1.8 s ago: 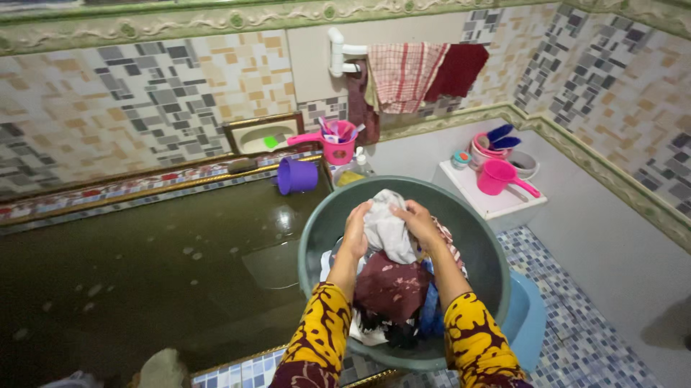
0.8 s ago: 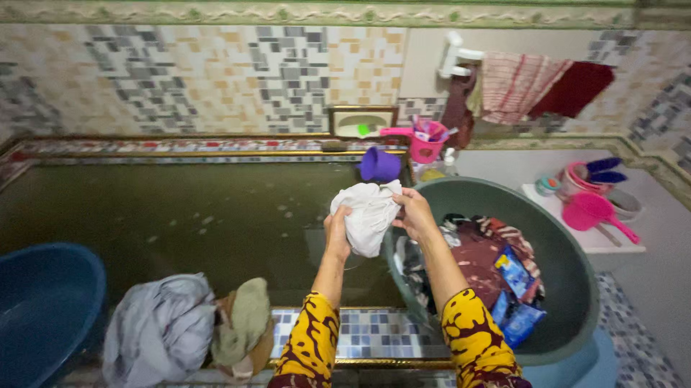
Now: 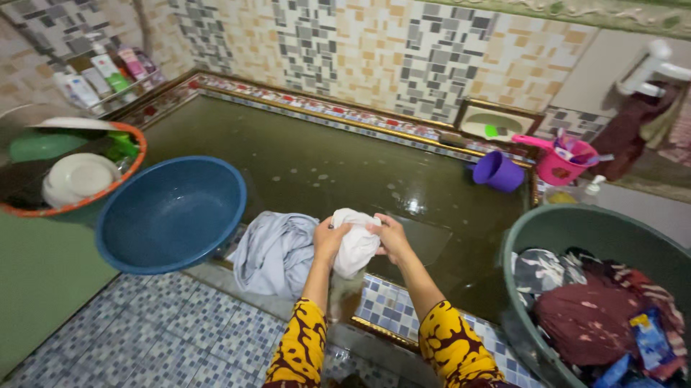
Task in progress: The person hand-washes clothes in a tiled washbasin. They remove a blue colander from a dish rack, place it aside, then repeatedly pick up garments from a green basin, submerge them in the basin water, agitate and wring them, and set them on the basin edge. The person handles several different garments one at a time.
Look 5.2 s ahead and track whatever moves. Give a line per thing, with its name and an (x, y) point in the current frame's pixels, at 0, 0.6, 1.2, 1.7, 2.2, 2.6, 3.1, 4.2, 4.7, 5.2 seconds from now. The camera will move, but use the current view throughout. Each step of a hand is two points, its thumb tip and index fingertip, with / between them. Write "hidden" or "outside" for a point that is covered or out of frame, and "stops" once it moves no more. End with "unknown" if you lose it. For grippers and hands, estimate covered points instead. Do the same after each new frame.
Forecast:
small off-white garment: (354, 241) (335, 276) (345, 266) stops
maroon patterned garment: (588, 320) (588, 320) (588, 320) (588, 320) (588, 320) (606, 318) (622, 319) outside (679, 321) (687, 329)
left hand: (350, 224)/(346, 217) (327, 244)/(318, 236) (348, 231)/(343, 230) (476, 232)/(471, 226) (586, 298)/(581, 288) (579, 315)/(577, 294) (658, 319)/(642, 308) (637, 298)/(634, 287) (653, 317)/(660, 302) (658, 305)/(651, 291)
right hand: (368, 226)/(374, 215) (341, 266)/(340, 252) (359, 254)/(351, 245) (477, 236)/(473, 232) (594, 295)/(595, 289) (597, 330)/(610, 317) (600, 330)/(640, 306) outside outside/(685, 319) outside

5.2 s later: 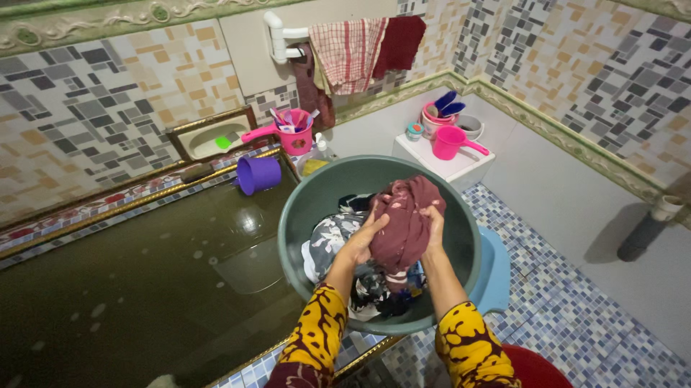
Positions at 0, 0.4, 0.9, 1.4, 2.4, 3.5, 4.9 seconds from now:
maroon patterned garment: (404, 223) (381, 214) (325, 217) (230, 260) outside outside outside
left hand: (386, 216)/(382, 203) (360, 220)/(368, 200) (299, 216)/(320, 208) (204, 273)/(235, 251) outside outside (179, 271)/(168, 266)
right hand: (423, 207)/(410, 195) (395, 188)/(376, 187) (339, 181)/(319, 179) (245, 218)/(222, 220) (55, 364)/(47, 341) outside (210, 256)/(205, 251)

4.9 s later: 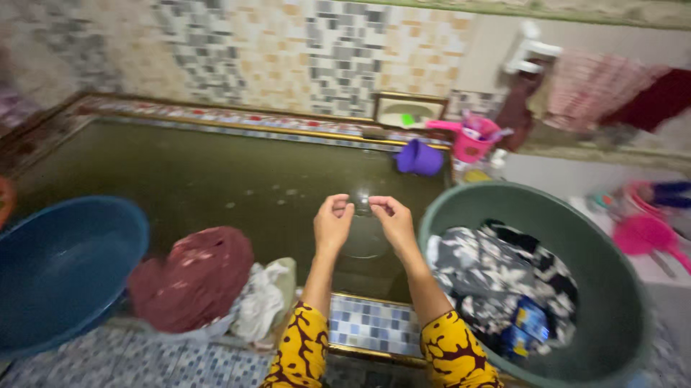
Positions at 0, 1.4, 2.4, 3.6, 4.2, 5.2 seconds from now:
gray and white floral garment: (491, 275) (509, 282) (562, 262) (560, 264) (576, 262) (605, 258)
left hand: (351, 205)/(344, 197) (516, 261)/(508, 249) (550, 277)/(540, 238) (560, 257)/(563, 237) (533, 255)/(540, 241) (535, 268)/(539, 250)
right hand: (374, 208)/(371, 202) (513, 284)/(533, 274) (597, 261)/(592, 251) (545, 263)/(547, 257) (616, 250)/(609, 241) (633, 257)/(634, 248)

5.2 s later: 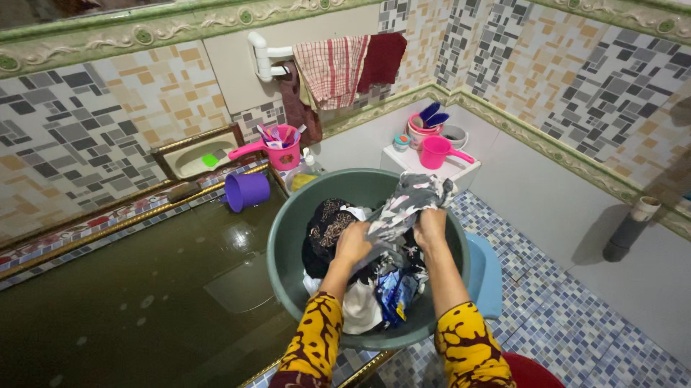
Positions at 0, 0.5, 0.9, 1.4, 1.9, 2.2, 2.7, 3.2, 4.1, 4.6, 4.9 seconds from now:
gray and white floral garment: (406, 209) (384, 217) (388, 213) (401, 217) (375, 265) stops
black garment with gold pattern: (328, 235) (328, 235) (328, 235) (332, 230) (345, 223) (367, 214) (377, 210) (366, 210) (394, 210) (414, 206) (398, 213)
left hand: (376, 240)/(371, 223) (367, 222)/(367, 207) (376, 226)/(369, 211) (352, 236)/(358, 225) (363, 209)/(366, 200) (358, 213)/(359, 196) (342, 227)/(334, 215) (374, 211)/(368, 199) (359, 198)/(368, 199) (344, 207)/(372, 202) (361, 209)/(366, 203)
right hand: (423, 192)/(421, 185) (373, 243)/(386, 205) (387, 217)/(394, 203) (416, 202)/(429, 193) (363, 241)/(369, 212) (378, 215)/(380, 204) (410, 196)/(422, 188) (385, 213)/(390, 203) (418, 196)/(394, 196) (428, 196)/(405, 193) (416, 193)/(402, 191)

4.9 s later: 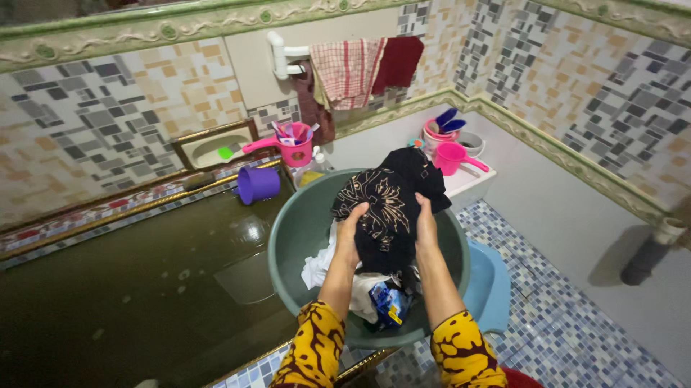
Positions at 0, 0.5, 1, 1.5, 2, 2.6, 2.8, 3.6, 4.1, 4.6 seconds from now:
black garment with gold pattern: (389, 209) (342, 220) (245, 255) (104, 335) outside outside outside outside outside outside
left hand: (364, 207)/(370, 202) (310, 213)/(321, 205) (213, 251)/(229, 239) (70, 349)/(62, 342) outside outside outside outside outside outside
right hand: (422, 195)/(409, 192) (376, 196)/(360, 194) (289, 217)/(271, 217) (167, 262)/(147, 270) (66, 328)/(61, 338) outside outside outside outside (61, 378)/(46, 369)

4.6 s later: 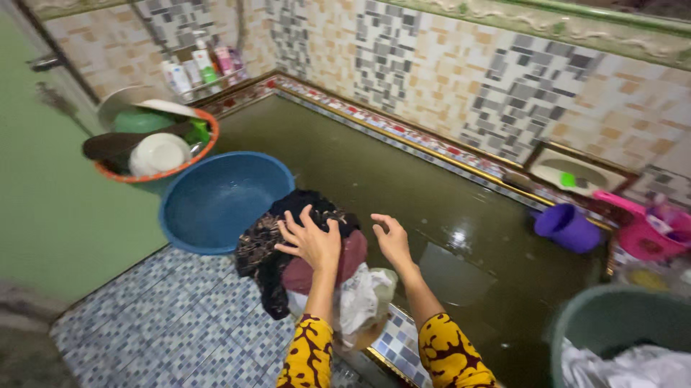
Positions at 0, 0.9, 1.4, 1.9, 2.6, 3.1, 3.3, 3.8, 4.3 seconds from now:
large bright white garment: (626, 368) (626, 368) (615, 366) (618, 370) outside outside outside (660, 384) (615, 308)
left hand: (330, 222)/(307, 208) (584, 319)/(582, 300) outside/(617, 370) outside outside outside outside outside (664, 328)/(658, 300)
right hand: (375, 226)/(375, 215) (596, 311)/(598, 300) outside outside outside outside outside outside outside

